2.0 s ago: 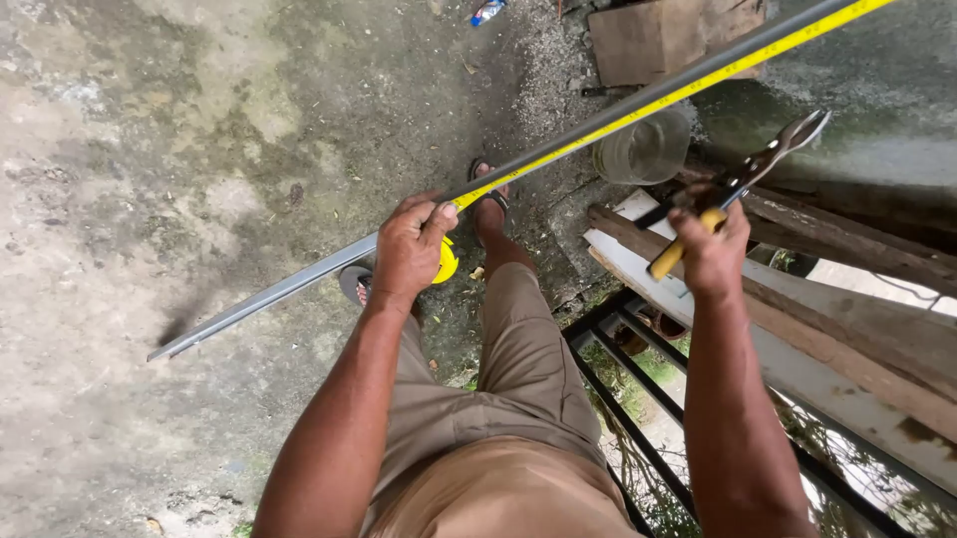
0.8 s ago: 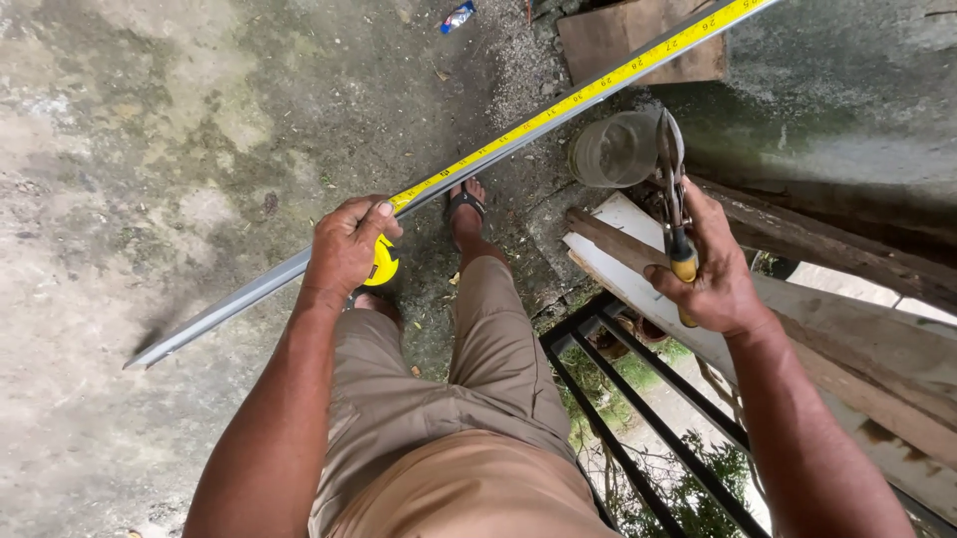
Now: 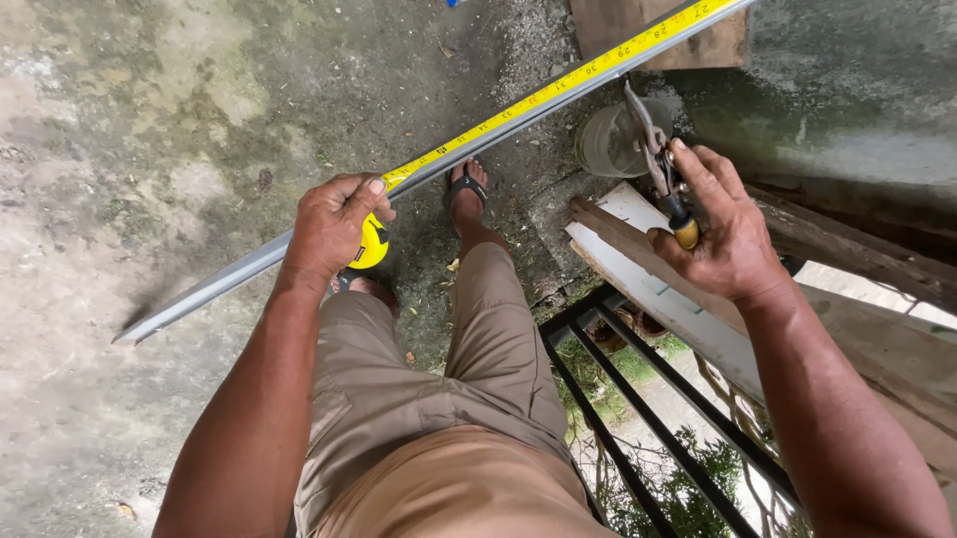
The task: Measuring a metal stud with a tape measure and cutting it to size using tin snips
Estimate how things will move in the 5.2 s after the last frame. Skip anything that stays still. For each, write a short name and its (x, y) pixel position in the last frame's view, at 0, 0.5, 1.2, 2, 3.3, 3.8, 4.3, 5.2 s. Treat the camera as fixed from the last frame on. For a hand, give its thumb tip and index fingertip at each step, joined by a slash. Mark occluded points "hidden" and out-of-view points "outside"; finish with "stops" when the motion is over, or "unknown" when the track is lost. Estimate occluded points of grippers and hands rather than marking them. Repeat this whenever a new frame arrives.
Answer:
yellow tape measure: (369, 244) (365, 243) (367, 241) (367, 241) (367, 242) (367, 242) (366, 242) (379, 179)
yellow-handled tin snips: (661, 167) (652, 158) (650, 151) (652, 153) (653, 145) (653, 145) (647, 148) (645, 152)
left hand: (381, 185)/(389, 208) (377, 180)/(388, 189) (377, 179)/(387, 190) (377, 179)/(388, 189) (376, 180)/(385, 191) (376, 179)/(386, 187) (375, 180)/(387, 190) (396, 102)/(376, 86)
right hand: (656, 238)/(678, 144) (651, 224)/(669, 131) (649, 213)/(662, 126) (650, 215)/(667, 133) (653, 201)/(667, 127) (652, 198)/(667, 132) (637, 209)/(660, 138) (646, 214)/(660, 138)

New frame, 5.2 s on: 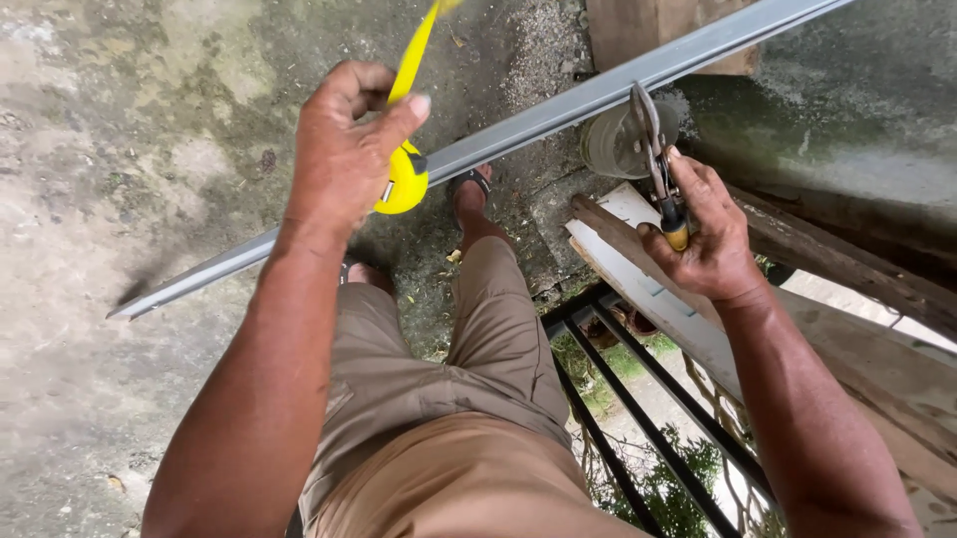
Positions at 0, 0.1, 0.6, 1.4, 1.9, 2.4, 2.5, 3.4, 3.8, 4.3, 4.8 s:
long gray metal stud: (501, 138) (501, 138) (525, 132) (525, 128) (521, 134) (504, 139) (505, 140) (486, 150) (481, 148) (485, 154) (455, 166)
yellow tape measure: (401, 181) (363, 189) (556, 194) (528, 185) (528, 195) (556, 199) (569, 193) (476, 222) (485, 225) (580, 203) (553, 232)
yellow-handled tin snips: (658, 167) (661, 172) (660, 172) (645, 178) (651, 180) (654, 171) (657, 173) (657, 169) (658, 192) (646, 278) (608, 321)
left hand: (423, 107)/(404, 90) (383, 112)/(359, 90) (602, 100)/(570, 63) (623, 96)/(565, 82) (615, 110)/(570, 91) (591, 114)/(571, 86) (582, 112)/(574, 99) (587, 109)/(576, 87) (592, 114)/(576, 90) (591, 128)/(570, 91) (575, 155)/(537, 90)
right hand: (654, 227)/(674, 156) (655, 230)/(678, 158) (658, 235)/(676, 155) (639, 241)/(661, 164) (646, 244)/(679, 155) (646, 232)/(674, 163) (648, 235)/(679, 168) (658, 221)/(686, 177) (643, 270)/(674, 187) (619, 328)/(632, 285) (585, 377)/(612, 311)

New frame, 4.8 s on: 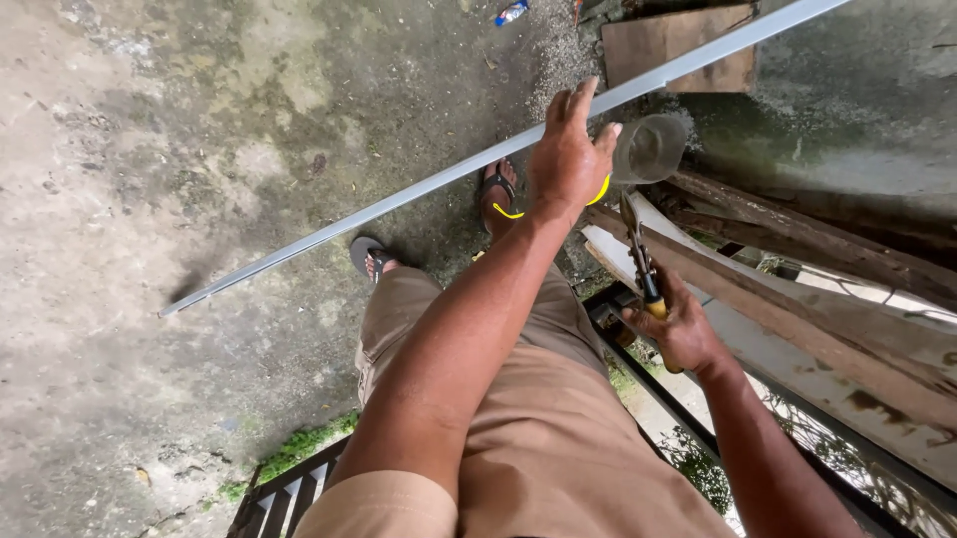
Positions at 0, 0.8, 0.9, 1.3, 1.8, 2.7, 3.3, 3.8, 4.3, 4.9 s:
long gray metal stud: (508, 146) (543, 126) (543, 126) (543, 126) (563, 130) (568, 130) (575, 125) (568, 121) (575, 117) (575, 117)
yellow tape measure: (598, 190) (614, 337) (644, 311) (679, 257) (625, 174) (642, 162) (644, 161) (642, 153) (673, 214) (665, 216)
yellow-handled tin snips: (643, 266) (656, 302) (681, 277) (701, 244) (695, 193) (694, 169) (687, 155) (681, 156) (683, 147) (674, 154)
left hand: (618, 125)/(589, 74) (704, 286)/(654, 265) (733, 266)/(687, 250) (734, 195)/(724, 210) (605, 109)/(613, 118) (617, 98)/(642, 107) (623, 96)/(639, 105) (618, 87)/(644, 96) (733, 164)/(704, 161) (725, 159)/(703, 164)
right hand: (625, 311)/(644, 261) (614, 378)/(604, 303) (649, 363)/(643, 276) (683, 313)/(689, 218) (683, 260)/(715, 162) (685, 237)/(707, 139) (685, 224)/(707, 141) (677, 219)/(701, 150) (677, 219)/(719, 136) (670, 228)/(701, 176)

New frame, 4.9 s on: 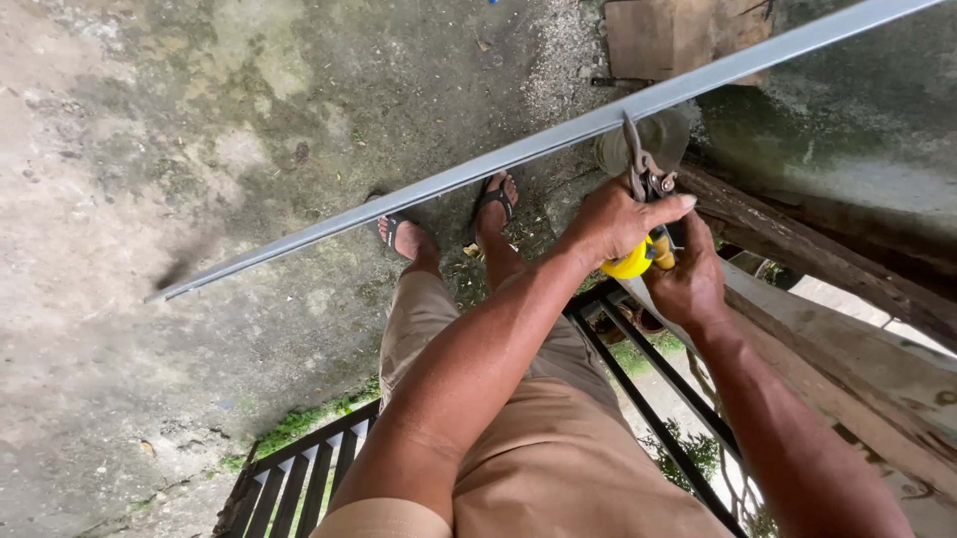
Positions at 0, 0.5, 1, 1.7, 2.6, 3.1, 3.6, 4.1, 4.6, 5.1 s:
long gray metal stud: (541, 143) (534, 144) (538, 158) (538, 157) (534, 160) (538, 167) (512, 154) (507, 147) (534, 118) (632, 33)
yellow tape measure: (628, 259) (601, 190) (609, 205) (610, 206) (611, 206) (612, 217) (589, 206) (541, 242) (497, 236) (363, 269)
yellow-handled tin snips: (648, 185) (653, 192) (657, 205) (665, 207) (658, 203) (666, 204) (642, 271) (614, 249) (609, 248) (646, 314)
left hand: (692, 206)/(674, 202) (575, 113)/(599, 134) (589, 128)/(610, 142) (590, 131)/(614, 139) (589, 128)/(613, 141) (588, 141)/(619, 154) (564, 123)/(593, 138) (574, 186)/(570, 188) (535, 179)/(517, 140) (362, 222)/(374, 237)
right hand: (643, 259)/(680, 204) (643, 252)/(680, 221) (639, 280)/(672, 222) (654, 292)/(681, 225) (647, 283)/(673, 241) (663, 269)/(696, 215) (626, 346)/(653, 290) (599, 312)/(641, 254) (594, 309)/(638, 250) (618, 362)/(663, 324)

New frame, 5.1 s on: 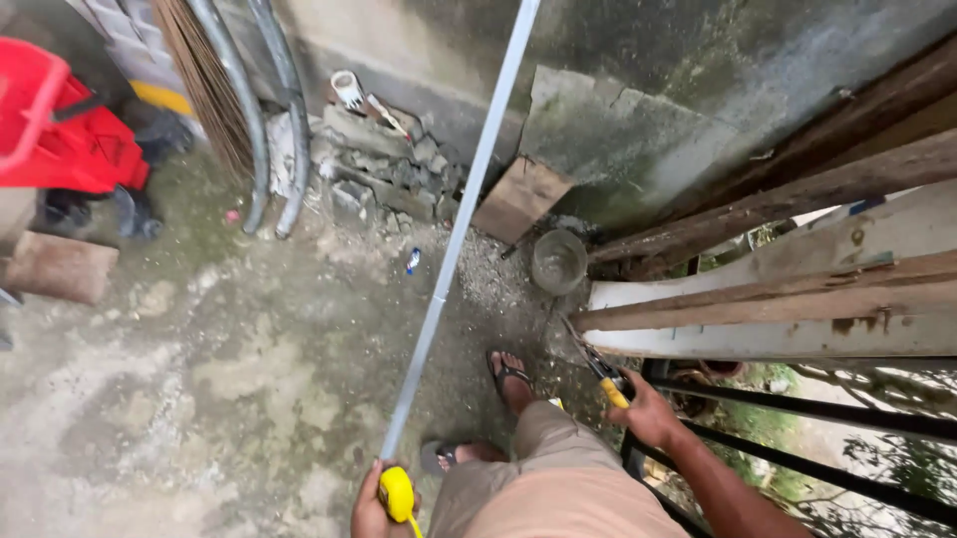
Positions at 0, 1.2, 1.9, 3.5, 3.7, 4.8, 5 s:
long gray metal stud: (456, 239) (458, 298) stops
yellow tape measure: (396, 493) (379, 360) hidden outside outside outside outside
yellow-handled tin snips: (597, 366) (622, 296) (624, 273) (575, 249) (532, 308) (571, 361) (565, 351)
left hand: (376, 460)/(390, 464) (356, 358)/(359, 343) outside outside outside outside outside
right hand: (608, 416)/(622, 362) (614, 324)/(635, 313) (623, 301)/(636, 294) (596, 282)/(588, 265) (552, 328)/(535, 307) (593, 388)/(588, 357) (585, 379)/(582, 344)

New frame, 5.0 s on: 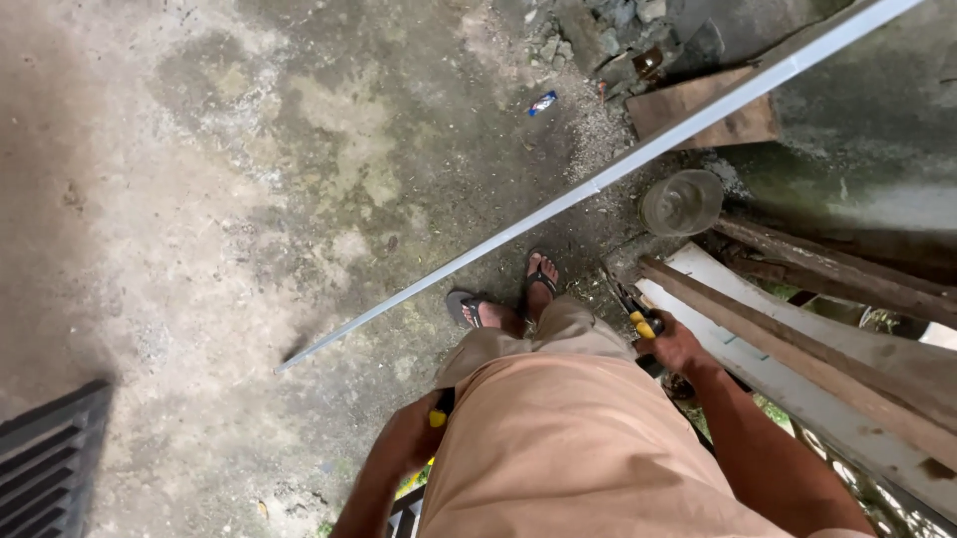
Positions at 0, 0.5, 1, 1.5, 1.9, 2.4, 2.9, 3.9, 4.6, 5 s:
long gray metal stud: (583, 191) (583, 191) (583, 191) (569, 202) stops
yellow tape measure: (438, 415) (464, 401) hidden hidden hidden hidden hidden hidden hidden hidden
yellow-handled tin snips: (631, 305) (645, 300) (655, 293) (619, 283) (616, 278) (616, 262) (615, 254) (620, 254) (625, 254) (628, 253)
left hand: (459, 421)/(459, 400) (477, 415)/(476, 393) (483, 339)/(472, 325) (569, 222)/(559, 178) (580, 209)/(577, 185) (577, 202)/(577, 190) (580, 199)/(578, 189) (583, 201)/(576, 193) (581, 205)/(573, 197) (579, 217)/(572, 199)
right hand: (632, 341)/(650, 308) (645, 334)/(664, 301) (650, 340)/(673, 298) (605, 334)/(647, 280) (605, 328)/(644, 271) (605, 311)/(642, 253) (607, 306)/(642, 247) (615, 300)/(648, 244) (626, 294)/(649, 246) (635, 289)/(654, 250)

